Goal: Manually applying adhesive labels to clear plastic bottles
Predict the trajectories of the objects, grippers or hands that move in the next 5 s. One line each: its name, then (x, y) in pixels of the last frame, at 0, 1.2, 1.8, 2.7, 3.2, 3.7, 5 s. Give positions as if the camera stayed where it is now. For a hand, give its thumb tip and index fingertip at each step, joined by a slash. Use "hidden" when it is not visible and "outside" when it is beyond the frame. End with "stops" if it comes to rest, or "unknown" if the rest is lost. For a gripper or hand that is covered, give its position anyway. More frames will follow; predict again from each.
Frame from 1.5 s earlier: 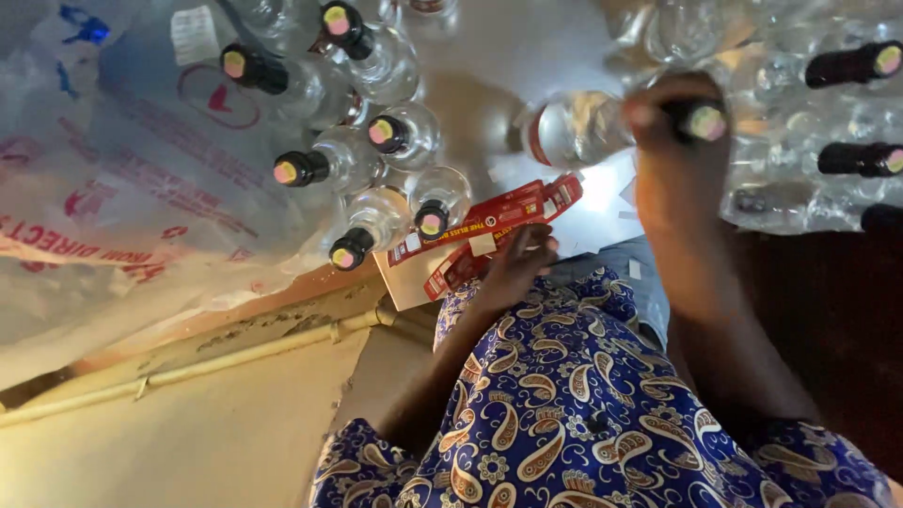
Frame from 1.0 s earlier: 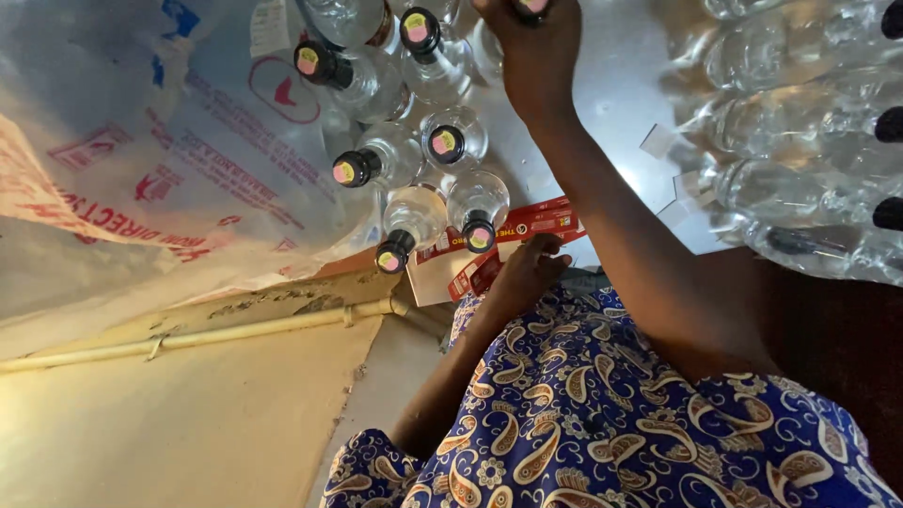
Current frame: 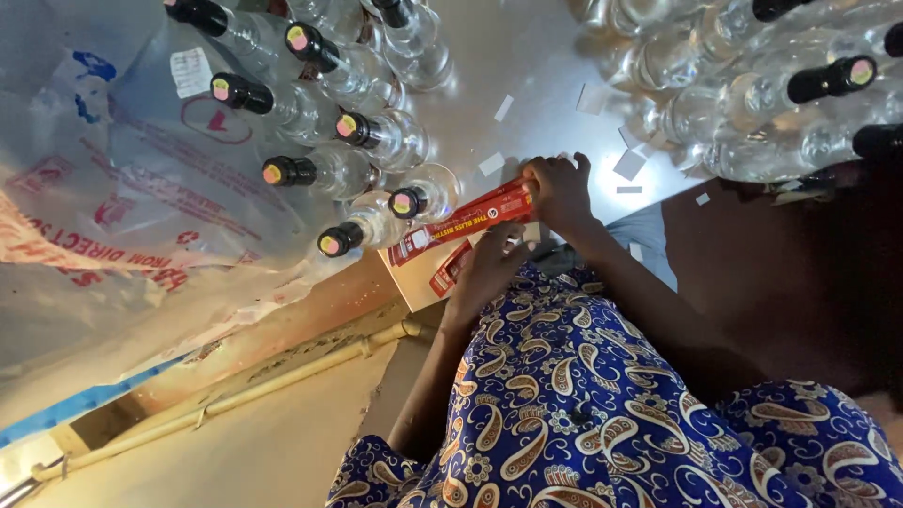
red adhesive label strip: (468, 223) (465, 232) (480, 238) (616, 223) (574, 189) (686, 204) (711, 262)
left hand: (538, 241)/(525, 228) (511, 198)/(503, 183) (580, 214)/(569, 204) (620, 226)/(618, 207) (551, 83)/(539, 83) (555, 139)/(521, 113) (709, 275)/(710, 268)
right hand: (525, 184)/(528, 177) (561, 172)/(566, 152) (609, 178)/(598, 161) (677, 263)/(693, 224) (646, 306)/(640, 271) (715, 266)/(710, 262) (783, 275)/(765, 245)

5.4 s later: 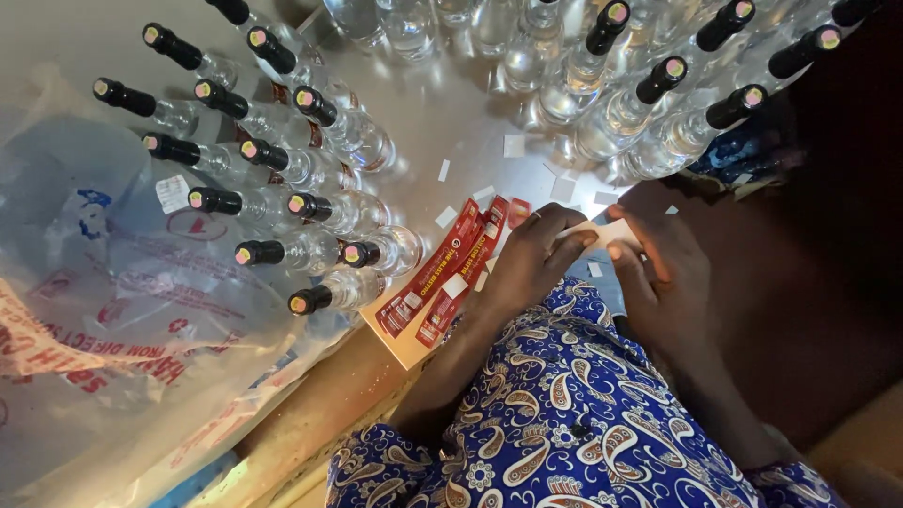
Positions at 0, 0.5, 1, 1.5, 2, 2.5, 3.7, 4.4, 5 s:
clear bottle with black cap: (411, 28) (411, 28) (411, 28) (411, 28) (411, 28) (411, 28) (411, 28) outside (462, 29)
red adhesive label strip: (586, 233) (589, 238) (583, 242) (582, 237) (586, 241) (565, 223) (562, 192) (625, 214) (485, 145)
white label backing paper: hidden hidden hidden hidden (597, 221) (641, 228) hidden hidden hidden
left hand: (586, 235)/(589, 230) (595, 245)/(595, 235) (592, 247)/(595, 235) (592, 236)/(594, 232) (584, 234)/(582, 235) (548, 212)/(549, 216) (595, 233)/(598, 219) (435, 16)/outside (477, 93)/(464, 118)
right hand: (610, 243)/(614, 202) (617, 241)/(595, 233) (604, 238)/(598, 216) (598, 228)/(603, 206) (618, 217)/(613, 207) (662, 231)/(661, 232) (661, 242)/(658, 221) (764, 218)/(782, 210) (548, 113)/(548, 120)

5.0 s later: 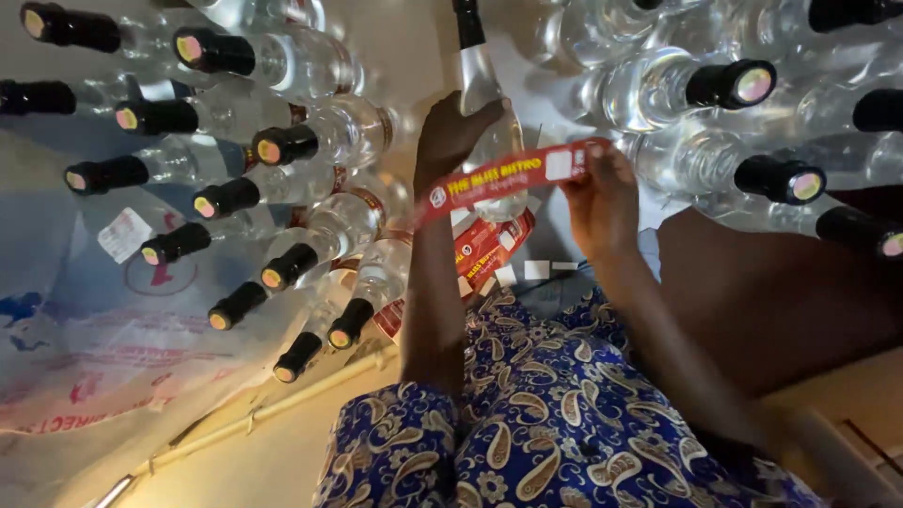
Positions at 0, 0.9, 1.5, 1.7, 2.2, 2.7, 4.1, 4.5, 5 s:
clear bottle with black cap: (488, 120) (469, 104) (477, 100) (482, 101) (483, 100) (467, 116) (447, 126) (453, 153) (438, 158)
red adhesive label strip: (508, 175) (489, 193) (476, 188) (475, 188) (473, 187) (469, 195) (453, 193) (445, 199) (449, 212)
left hand: (508, 98)/(487, 110) (492, 193)/(468, 184) (480, 179)/(463, 181) (480, 179)/(460, 178) (476, 180)/(464, 180) (473, 189)/(462, 189) (454, 189)/(453, 177) (453, 202)/(463, 210) (445, 206)/(463, 198)
right hand: (598, 153)/(595, 154) (574, 164)/(576, 166) (560, 157)/(563, 169) (557, 157)/(562, 170) (554, 154)/(557, 162) (545, 156)/(550, 165) (516, 154)/(519, 160) (497, 160)/(504, 161) (504, 185)/(501, 179)

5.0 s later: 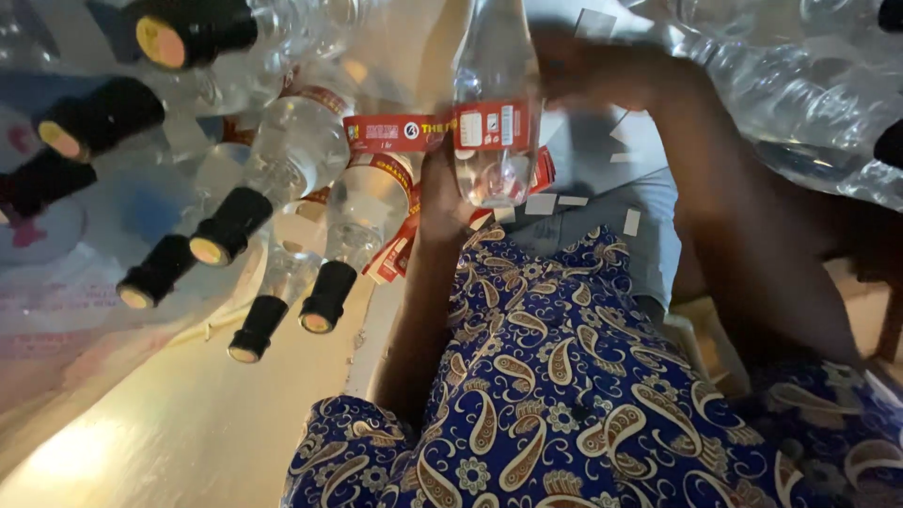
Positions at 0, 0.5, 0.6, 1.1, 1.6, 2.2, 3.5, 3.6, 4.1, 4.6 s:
clear bottle with black cap: (497, 87) (563, 82) (565, 67) (599, 115) (688, 400) (709, 435) (680, 448) (679, 438) (676, 353) (518, 177)
red adhesive label strip: (451, 128) (521, 104) (510, 103) (570, 154) (587, 404) (623, 405) (602, 410) (601, 404) (599, 316) hidden
left hand: (446, 120)/(472, 109) (518, 104)/(506, 110) (524, 101)/(509, 97) (558, 146)/(552, 130) (597, 326)/(581, 320) (628, 434)/(620, 425) (621, 463)/(603, 407) (592, 428)/(596, 392) (525, 311)/(549, 249) (564, 243)/(502, 160)
right hand: (532, 92)/(527, 80) (518, 15)/(515, 11) (513, 14)/outside (652, 83)/outside outside outside outside outside outside (503, 169)/(533, 134)

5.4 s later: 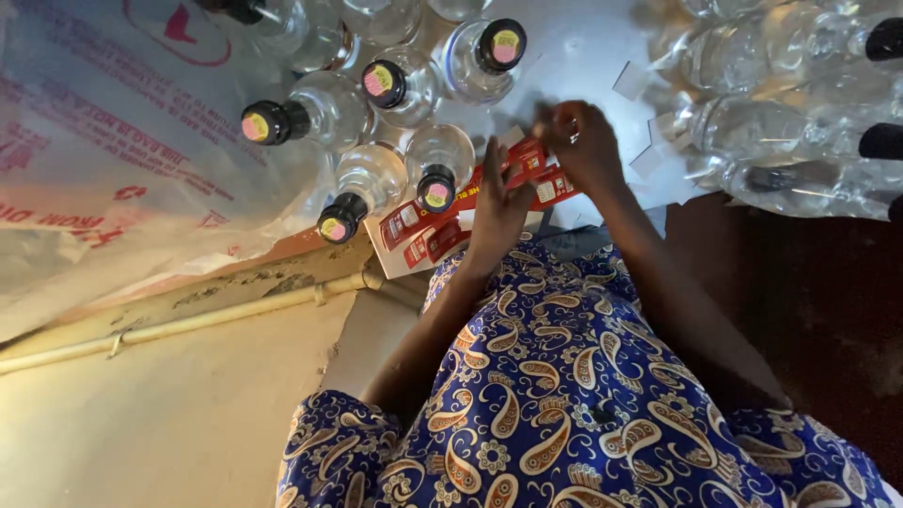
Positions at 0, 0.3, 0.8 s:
left hand: (532, 182)/(490, 137) (524, 195)/(492, 147) (550, 161)/(551, 116)
right hand: (533, 131)/(549, 111) (544, 152)/(548, 144) (585, 155)/(569, 150)

